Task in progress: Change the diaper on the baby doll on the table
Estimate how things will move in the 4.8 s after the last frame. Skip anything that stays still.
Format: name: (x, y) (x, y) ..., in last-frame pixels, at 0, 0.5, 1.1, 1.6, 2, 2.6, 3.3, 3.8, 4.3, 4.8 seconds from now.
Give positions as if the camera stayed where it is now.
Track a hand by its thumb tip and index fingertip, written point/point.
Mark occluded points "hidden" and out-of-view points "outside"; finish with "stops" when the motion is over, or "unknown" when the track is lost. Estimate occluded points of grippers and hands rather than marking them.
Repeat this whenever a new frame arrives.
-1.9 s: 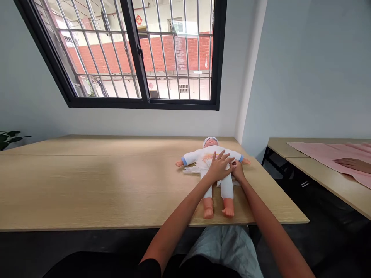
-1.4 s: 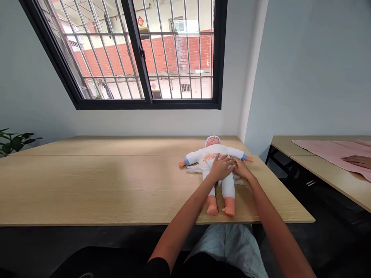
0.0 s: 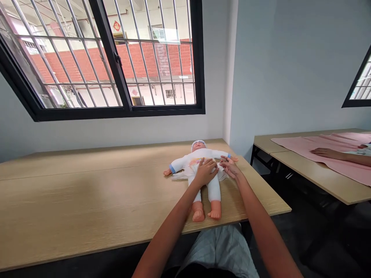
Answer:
left hand: (217, 169)/(217, 170) (217, 169)/(217, 170) (219, 173)/(218, 173) (215, 165)/(218, 166) (215, 161)/(215, 167) (218, 157)/(217, 161) (214, 159)/(213, 163) (211, 157)/(210, 161) unknown

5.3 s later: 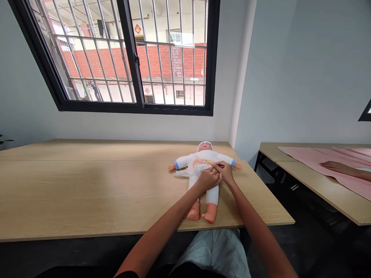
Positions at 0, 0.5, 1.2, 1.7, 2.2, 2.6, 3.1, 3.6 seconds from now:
left hand: (219, 175)/(217, 179) (210, 166)/(213, 162) (209, 161)/(209, 160) (209, 161)/(209, 161) (208, 158)/(210, 159) (208, 160)/(209, 159) (189, 167)/(187, 167) (191, 168)/(188, 169)
right hand: (213, 163)/(214, 165) (218, 160)/(216, 162) (221, 165)/(218, 168) (221, 165)/(218, 168) (221, 164)/(218, 168) (222, 164)/(219, 168) stops

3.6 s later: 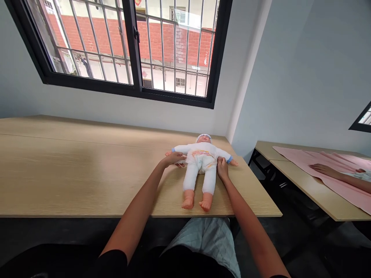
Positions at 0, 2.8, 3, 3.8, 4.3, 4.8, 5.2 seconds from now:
left hand: (188, 159)/(185, 160) (176, 148)/(174, 150) unknown
right hand: (220, 157)/(217, 161) (187, 158)/(187, 154) (190, 156)/(189, 152) (184, 160)/(186, 158) (194, 151)/(192, 154) (202, 149)/(202, 148) (203, 151)/(202, 152)

